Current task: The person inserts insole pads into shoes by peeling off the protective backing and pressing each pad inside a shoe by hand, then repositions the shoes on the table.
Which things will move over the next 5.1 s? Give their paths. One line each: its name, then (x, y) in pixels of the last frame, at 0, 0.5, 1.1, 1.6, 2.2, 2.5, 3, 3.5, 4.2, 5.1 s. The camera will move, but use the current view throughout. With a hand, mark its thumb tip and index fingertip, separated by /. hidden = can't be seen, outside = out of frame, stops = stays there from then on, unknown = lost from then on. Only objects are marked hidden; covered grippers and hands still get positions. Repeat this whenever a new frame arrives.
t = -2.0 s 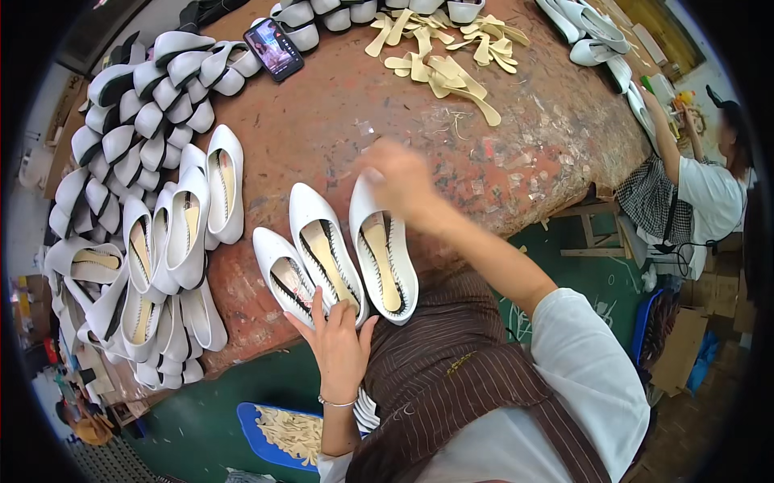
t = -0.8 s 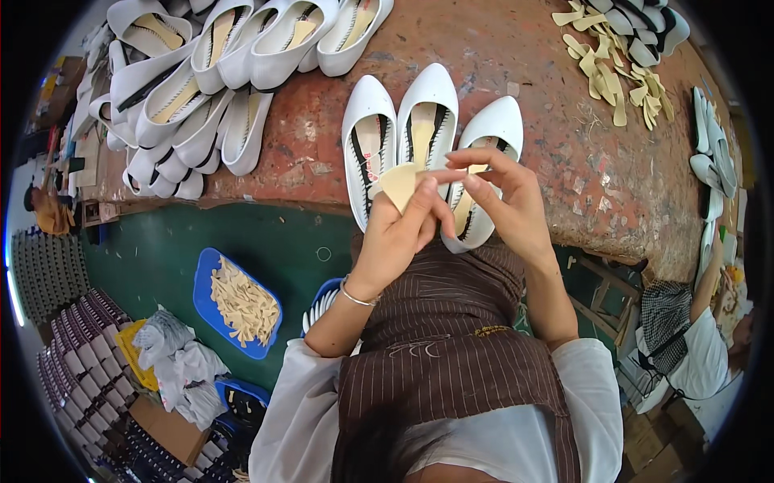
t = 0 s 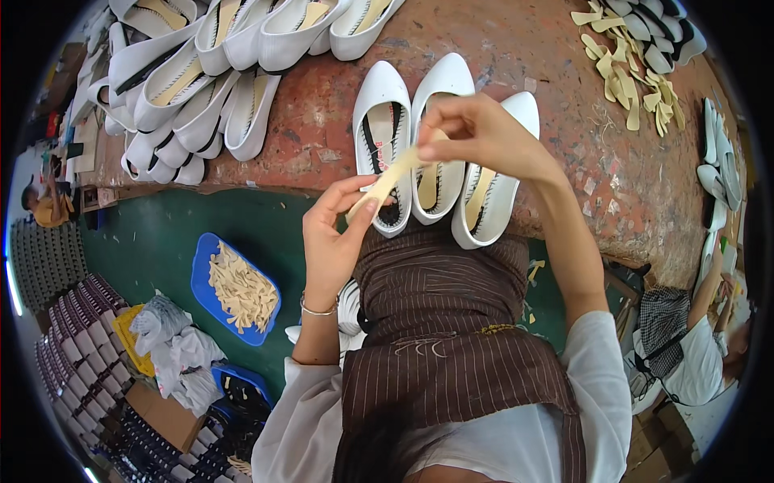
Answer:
first set of three white shoes: (441, 139) (441, 139) (441, 139) (441, 139) (441, 139) (441, 139) (441, 139) (441, 139) (427, 128) (224, 13)
beige insole pad: (393, 176) (384, 174) (384, 177) (383, 174) (380, 154) (386, 159) (386, 159) (386, 159) (366, 120) (190, 10)
left hand: (377, 200)/(374, 177) (385, 212)/(372, 208) (407, 244)/(386, 217) (409, 236)/(389, 221) (412, 232)/(392, 213) (403, 149)/(374, 125) (364, 113)/(347, 84) (471, 212)/(449, 168) (409, 199)/(398, 179) (183, 44)/(177, 36)
right hand: (423, 155)/(422, 148) (389, 145)/(388, 142) (388, 138)/(380, 136) (384, 136)/(384, 134) (389, 149)/(387, 142) (487, 142)/(485, 129) (552, 179)/(558, 166) (553, 172)/(557, 161) (545, 175)/(544, 165) (540, 180)/(540, 173)

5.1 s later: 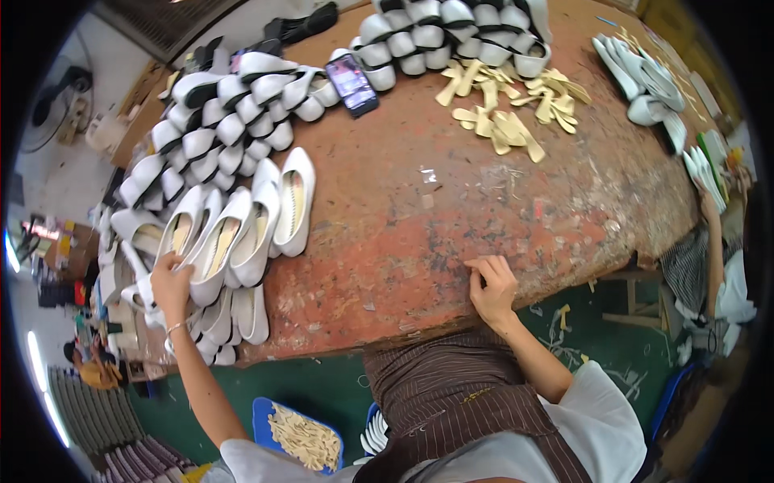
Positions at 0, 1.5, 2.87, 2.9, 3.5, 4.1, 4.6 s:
small white backing strip: hidden hidden (415, 290) (417, 288) (414, 281) (404, 284) (516, 361)
left hand: (185, 266)/(179, 259) (377, 322)/(363, 305) (406, 299)/(413, 297) (405, 299)/(413, 299) (401, 290)/(406, 295) (414, 294)/(413, 287) (402, 296)/(410, 291)
right hand: (478, 268)/(473, 263) (510, 71)/(510, 72) (429, 282)/(426, 277) (433, 279)/(430, 275) (431, 273)/(429, 270) (421, 293)/(413, 283) (525, 358)/(523, 356)

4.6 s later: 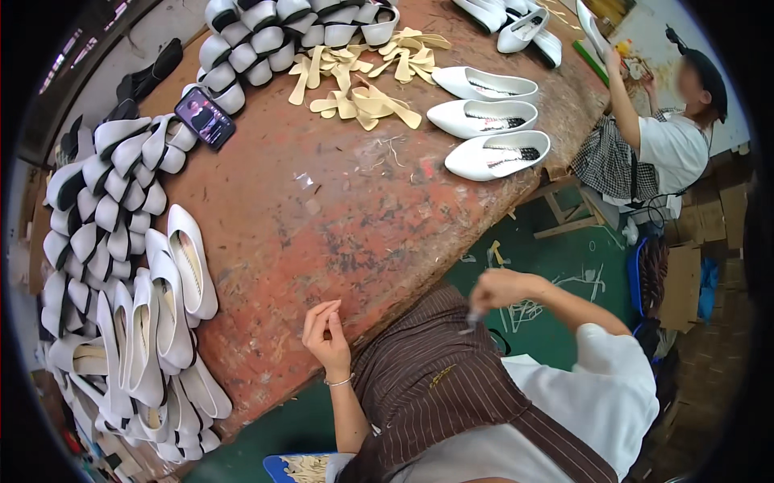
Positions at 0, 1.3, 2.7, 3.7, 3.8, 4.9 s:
second set of three white shoes: (484, 118) (486, 123) (307, 284) stops
beige insole pad: hidden hidden (409, 113) (357, 296) (357, 299) (347, 291)
left hand: (330, 310)/(336, 302) (355, 301)/(353, 297) (385, 336)/(367, 323) (353, 317)/(327, 285) (354, 318)/(328, 286) (361, 331)/(343, 314)
right hand: (479, 312)/(477, 311) (540, 130)/(542, 116) (417, 120)/(426, 112) (374, 287)/(357, 267) (377, 292)/(358, 272) (372, 256)/(350, 250)

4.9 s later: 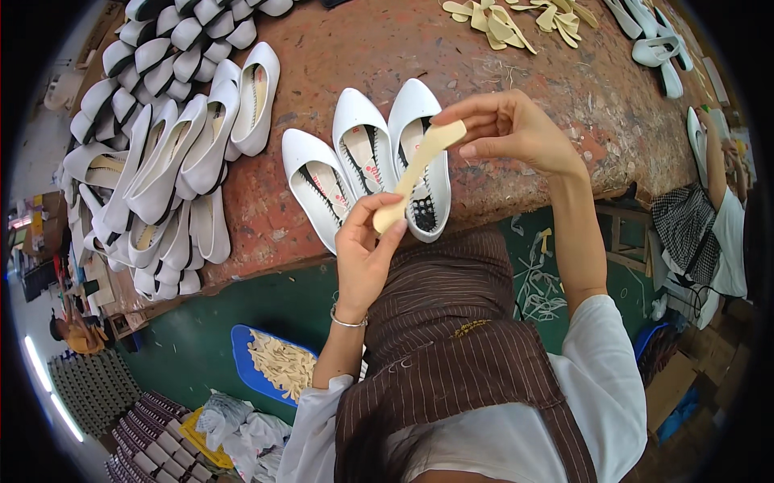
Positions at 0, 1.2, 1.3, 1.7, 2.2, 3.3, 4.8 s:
left hand: (405, 223)/(395, 196) (422, 215)/(423, 214) (421, 216)/(422, 214) (420, 215)/(422, 214) (423, 221)/(413, 223) (450, 245)/(430, 211) (422, 243)/(413, 237)
right hand: (460, 146)/(440, 129) (416, 142)/(414, 140) (417, 141)/(414, 139) (420, 140)/(416, 138) (418, 145)/(414, 143) (421, 148)/(419, 140) (541, 58)/(540, 50)

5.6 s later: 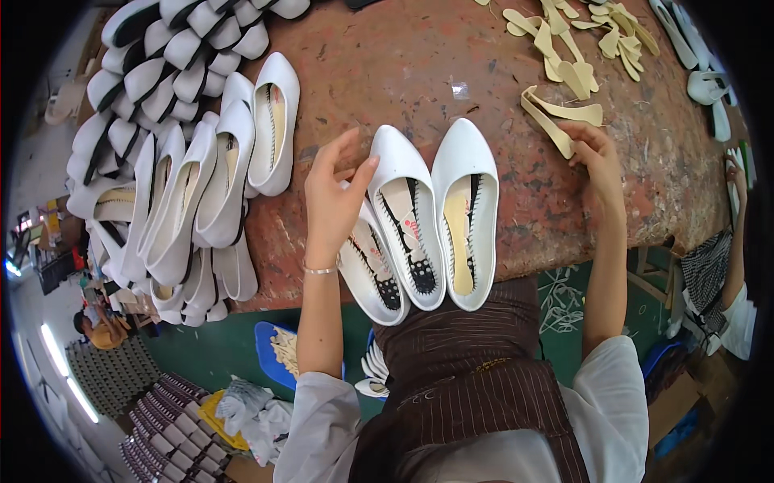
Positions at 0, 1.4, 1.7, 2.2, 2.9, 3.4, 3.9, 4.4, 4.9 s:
beige insole pad: (548, 124) (457, 259) (413, 269) (415, 243) (416, 240) (409, 236) (406, 236) (407, 230) (407, 230)
beige insole pad: (568, 112) (571, 187) (571, 187) (571, 187) (571, 187) (571, 187) (571, 187) (581, 145) (382, 364)
left hand: (372, 158)/(358, 135) (430, 284)/(438, 266) (391, 297)/(388, 285) (415, 293)/(421, 290) (412, 274)/(414, 280) (421, 284)/(411, 287) (436, 293)/(417, 290) (437, 290)/(425, 284) (420, 310)/(411, 302)
right hand: (576, 142)/(562, 124) (502, 210)/(478, 195) (480, 201)/(465, 195) (408, 201)/(404, 186) (408, 201)/(402, 197) (403, 198)/(400, 190) (415, 226)/(414, 215) (577, 151)/(575, 136) (448, 283)/(440, 274)

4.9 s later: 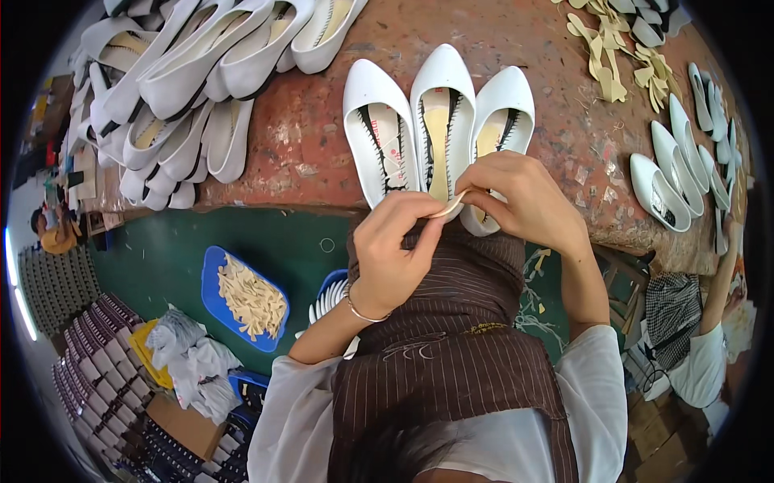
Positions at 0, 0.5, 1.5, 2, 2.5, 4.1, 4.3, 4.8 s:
beige insole pad: (489, 142) (489, 142) (489, 142) (489, 142) (489, 142) (489, 142) (489, 142) (487, 159)
beige insole pad: (450, 206) (387, 185) (384, 161) (386, 166) (390, 174) (389, 162) stops
left hand: (440, 216)/(436, 201) (362, 206)/(359, 191) (399, 207)/(390, 178) (413, 230)/(387, 206) (422, 237)/(389, 214) (324, 165)/(327, 168) (340, 160)/(341, 162) (471, 187)/(448, 176)
right hand: (473, 197)/(469, 185) (455, 178)/(426, 184) (387, 126)/(385, 118) (386, 138)/(381, 130) (388, 138)/(388, 132) (400, 251)/(412, 208) (403, 242)/(413, 210) (516, 210)/(519, 208)

